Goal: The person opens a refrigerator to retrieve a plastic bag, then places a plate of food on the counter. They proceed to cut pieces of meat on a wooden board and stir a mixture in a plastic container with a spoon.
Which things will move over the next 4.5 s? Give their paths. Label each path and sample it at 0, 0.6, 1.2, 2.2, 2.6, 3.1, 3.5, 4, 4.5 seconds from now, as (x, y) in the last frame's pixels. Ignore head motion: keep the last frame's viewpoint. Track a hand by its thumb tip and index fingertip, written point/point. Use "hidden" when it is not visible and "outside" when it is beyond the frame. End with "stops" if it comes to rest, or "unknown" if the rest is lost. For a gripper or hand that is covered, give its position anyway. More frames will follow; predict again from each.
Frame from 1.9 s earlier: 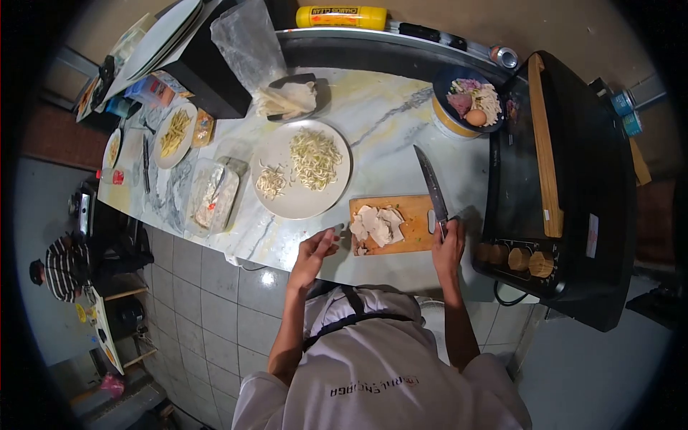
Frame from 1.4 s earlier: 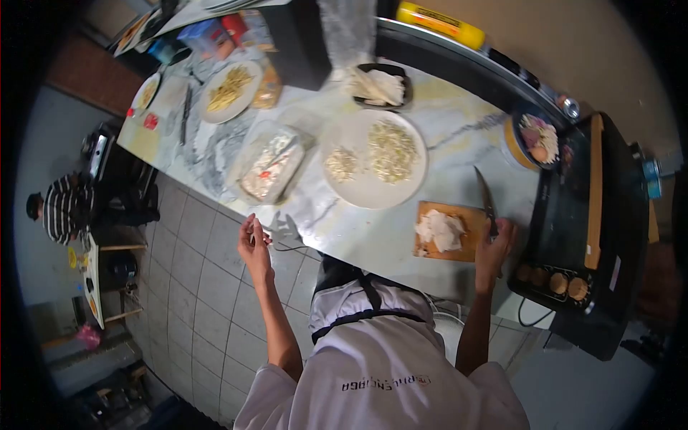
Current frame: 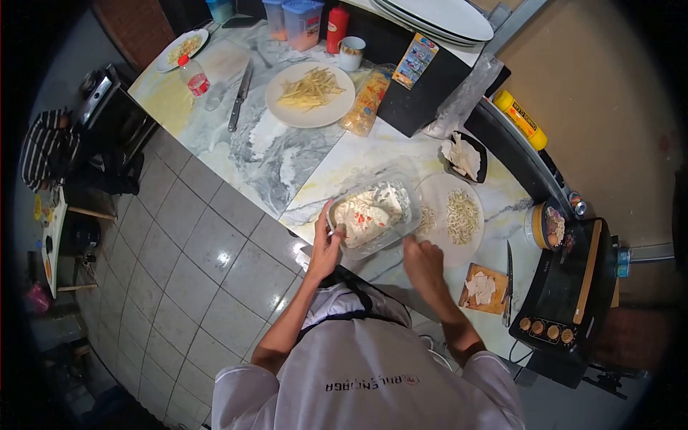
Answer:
metal spoon: (396, 224) (385, 220) (375, 231) (375, 237) (372, 231) (367, 235) (400, 203) (408, 206) (383, 234)
right hand: (408, 245)/(409, 243) (404, 226)/(411, 234) (401, 248)/(400, 247) (392, 264)/(392, 263) (393, 252)/(392, 250) (387, 253)/(386, 251) (414, 211)/(414, 213) (427, 231)/(425, 227) (402, 253)/(402, 255)

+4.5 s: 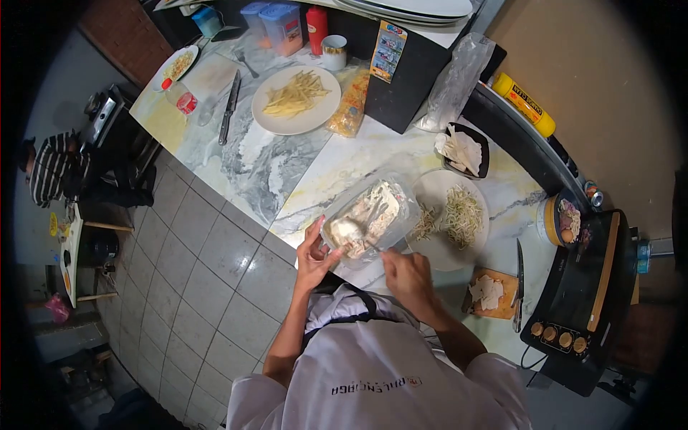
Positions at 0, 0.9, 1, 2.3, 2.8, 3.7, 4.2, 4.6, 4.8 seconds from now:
clear plastic container of creamy mixture: (369, 217) (369, 217) (370, 217) (377, 212) (371, 207) (375, 213) (377, 209) stops
metal spoon: (365, 242) (411, 213) (412, 206) (411, 202) (373, 239) (404, 205) (384, 236) (379, 240) (376, 242)
left hand: (342, 252)/(324, 217) (343, 251)/(323, 214) (346, 252)/(325, 213) (366, 259)/(343, 217) (355, 250)/(333, 207) (356, 251)/(336, 208) (363, 254)/(349, 212) (360, 251)/(342, 207) (359, 247)/(344, 201)
right hand: (386, 261)/(388, 263) (430, 239)/(428, 238) (432, 233)/(431, 232) (418, 232)/(420, 222) (388, 264)/(391, 266) (427, 228)/(420, 213) (404, 250)/(401, 244) (399, 258)/(397, 252) (392, 255)/(390, 259)

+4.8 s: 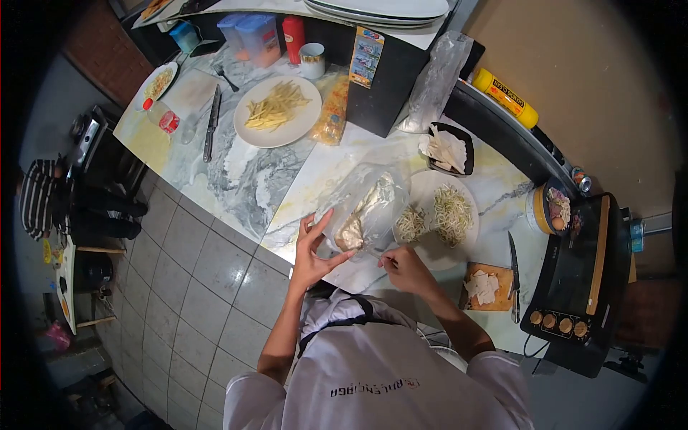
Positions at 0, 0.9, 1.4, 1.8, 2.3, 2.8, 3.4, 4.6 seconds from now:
clear plastic container of creamy mixture: (367, 211) (358, 215) (358, 215) (355, 219) (350, 221) (352, 228) stops
metal spoon: (368, 248) (385, 212) (372, 219) (362, 234) (376, 240) (362, 241) (361, 249) (345, 236)
left hand: (351, 255)/(332, 211) (339, 245)/(316, 207) (336, 245)/(313, 210) (327, 246)/(308, 219) (319, 237)/(303, 216) (317, 238)/(304, 217) (306, 238)/(307, 214) (305, 214)/(311, 203)
right hand: (385, 260)/(383, 264) (404, 233)/(404, 233) (391, 238)/(392, 238) (390, 255)/(383, 245) (388, 271)/(383, 251) (392, 262)/(384, 255) (388, 268)/(380, 258) (369, 255)/(359, 244)

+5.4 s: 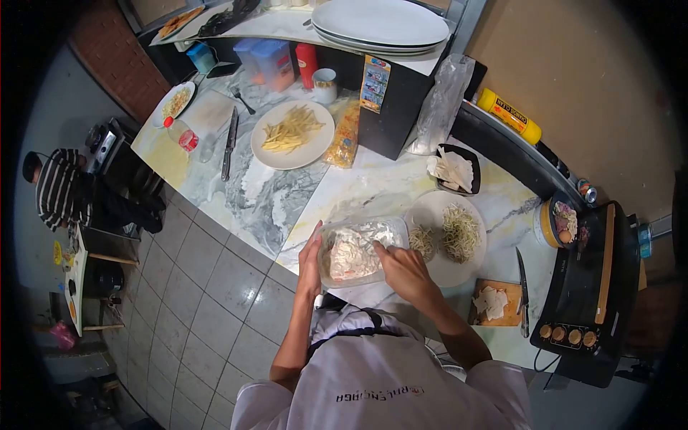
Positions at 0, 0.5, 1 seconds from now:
metal spoon: (370, 241) (371, 253) (381, 258)
right hand: (390, 261)/(377, 245) (400, 269)/(384, 254) (408, 274)/(394, 260)

